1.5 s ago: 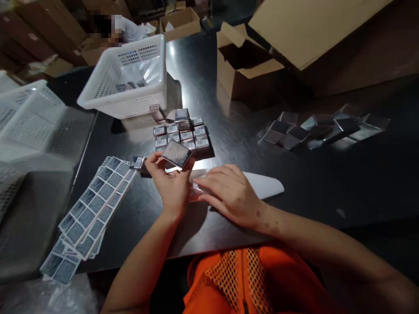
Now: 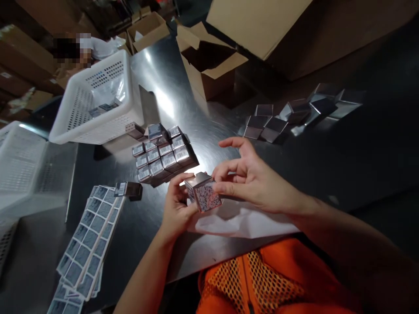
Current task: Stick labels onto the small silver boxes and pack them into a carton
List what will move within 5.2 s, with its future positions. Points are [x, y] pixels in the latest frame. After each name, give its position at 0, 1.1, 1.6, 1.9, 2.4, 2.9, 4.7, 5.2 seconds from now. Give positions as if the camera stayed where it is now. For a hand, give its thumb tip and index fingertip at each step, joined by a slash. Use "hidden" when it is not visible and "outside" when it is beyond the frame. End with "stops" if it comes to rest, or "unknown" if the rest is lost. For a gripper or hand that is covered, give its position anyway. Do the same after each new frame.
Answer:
small silver box: [204, 193] [203, 192] [202, 204] [213, 185] [262, 122] [256, 130] stops
white backing sheet: [239, 222] [239, 222] [239, 222] [239, 222] [239, 222] [207, 220] hidden hidden
sheet of printed labels: [86, 234] [86, 234] [86, 234] [86, 234] [86, 234] [86, 234] hidden [82, 256]
printed label: [208, 196] [206, 196] [209, 211] hidden hidden hidden hidden hidden
left hand: [211, 200]/[193, 177] [210, 199]/[192, 177] [208, 212]/[198, 185] [207, 199]/[194, 169] [185, 182]/[178, 167] [176, 185]/[177, 176] unknown
right hand: [211, 189]/[219, 150] [211, 188]/[219, 152] [213, 211]/[201, 166] [216, 197]/[201, 167] [250, 128]/[250, 111] [207, 190]/[199, 173] unknown

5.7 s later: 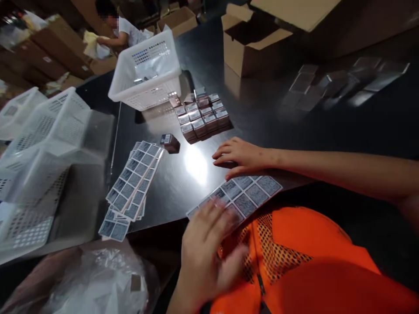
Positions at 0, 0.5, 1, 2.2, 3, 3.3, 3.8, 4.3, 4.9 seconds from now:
small silver box: [201, 95] [201, 95] [201, 95] [204, 94] [242, 142] [245, 145] [247, 142] [247, 143] [233, 139]
sheet of printed labels: [237, 199] [224, 181] [222, 149] [203, 162] [215, 164] stops
printed label: hidden hidden hidden [194, 48] [269, 112] [256, 130] [254, 130] [254, 130] [240, 129]
right hand: [223, 179]/[215, 167] [246, 165]/[241, 159] [245, 136]/[242, 129] [208, 100]/[196, 53] [276, 107]/[273, 92] [263, 125]/[261, 103] [259, 125]/[261, 106] [259, 125]/[262, 107] [254, 131]/[257, 119]

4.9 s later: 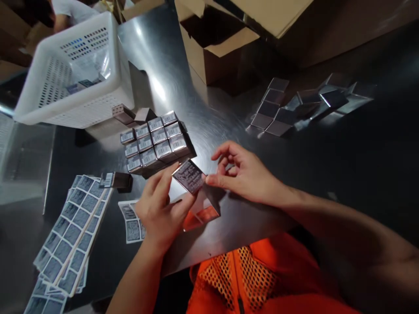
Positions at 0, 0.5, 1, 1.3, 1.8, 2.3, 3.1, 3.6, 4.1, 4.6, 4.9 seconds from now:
small silver box: [190, 177] [175, 166] [173, 167] [176, 167] [175, 167] [192, 175] [204, 180] [204, 179] [204, 180] [204, 179] [206, 182]
printed label: [190, 176] [175, 164] [166, 172] [170, 173] [169, 171] hidden hidden hidden hidden hidden hidden
printed label: hidden hidden hidden hidden [186, 219] [211, 182] [206, 183] stops
left hand: [188, 182]/[181, 165] [181, 174]/[164, 159] [179, 178]/[162, 165] [182, 178]/[163, 164] [181, 176]/[164, 164] [195, 182]/[182, 162] [199, 189]/[194, 169] [200, 188]/[194, 168] [200, 188]/[195, 168] [202, 188]/[195, 169] [207, 191]/[197, 171]
right hand: [203, 188]/[211, 162] [200, 202]/[193, 199] unknown

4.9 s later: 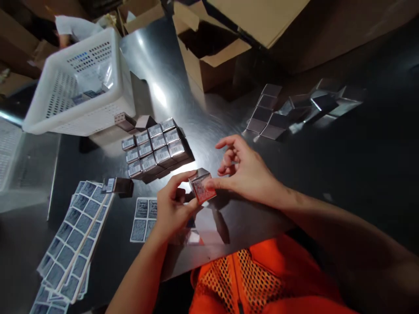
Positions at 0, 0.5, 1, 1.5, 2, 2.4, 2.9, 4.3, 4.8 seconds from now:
small silver box: [203, 186] [258, 124] [253, 132] stops
small silver box: [177, 151] [177, 151] [177, 151] [177, 151] [181, 156] [192, 177] [203, 186] [189, 180] [168, 170]
sheet of printed labels: [177, 222] [177, 222] [176, 208] [179, 214] [183, 219] [190, 224] [190, 224] [190, 224] [176, 217]
printed label: hidden hidden hidden [193, 206] [166, 143] [198, 178] [200, 190] [187, 178] [165, 170]
printed label: hidden hidden hidden [211, 234] [211, 234] [211, 234] [211, 234] [211, 234] [198, 205]
left hand: [204, 195]/[195, 175] [165, 173]/[162, 167] [165, 175]/[173, 181] [172, 175]/[175, 177] [175, 178]/[177, 189] [190, 189]/[180, 169] [195, 193]/[190, 174] [189, 187]/[175, 171] [174, 175]/[155, 166]
right hand: [203, 186]/[212, 151] [248, 136]/[244, 128] [200, 190]/[197, 185] [199, 207]/[197, 208] [184, 162]/[164, 154] [205, 195]/[201, 191] [202, 187]/[208, 148] [201, 192]/[212, 159] [196, 209]/[191, 205]

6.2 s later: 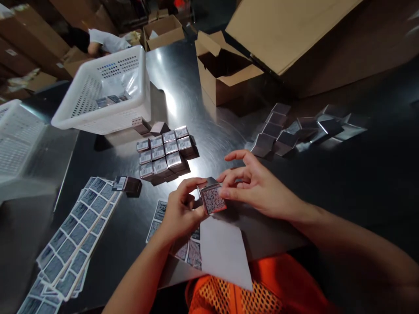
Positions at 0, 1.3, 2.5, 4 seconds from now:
small silver box: [211, 196] [212, 196] [238, 152] [233, 150]
left hand: [213, 206]/[205, 184] [212, 206]/[205, 185] [179, 180]/[175, 170] [186, 181]/[191, 185]
right hand: [218, 195]/[225, 162] [218, 196]/[227, 162] [232, 156]/[236, 142] [191, 155]/[174, 133]

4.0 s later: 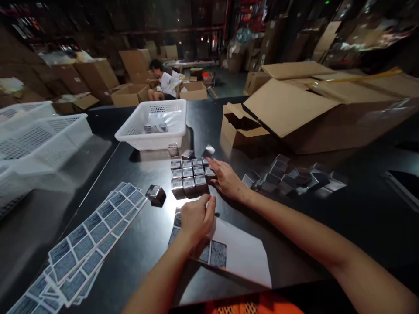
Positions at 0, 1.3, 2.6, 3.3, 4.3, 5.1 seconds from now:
small silver box: [210, 173] [230, 210] [231, 210] [208, 196] [222, 201] [232, 210]
sheet of printed labels: [218, 247] [229, 245] [229, 245] [222, 235] [242, 263] [239, 254]
printed label: [209, 152] [233, 209] [234, 210] [209, 195] [216, 198] hidden
printed label: [218, 254] [218, 254] [218, 254] [221, 244] [248, 204] [233, 214]
left hand: [211, 198]/[211, 205] [223, 215]/[221, 200] [224, 215]/[222, 200] [213, 203]/[200, 190] [230, 210]/[214, 187] [229, 220]/[224, 201]
right hand: [213, 179]/[206, 160] [238, 206]/[239, 193] [236, 207]/[242, 187] [226, 245]/[226, 219] [259, 196]/[262, 192] [240, 204]/[245, 188]

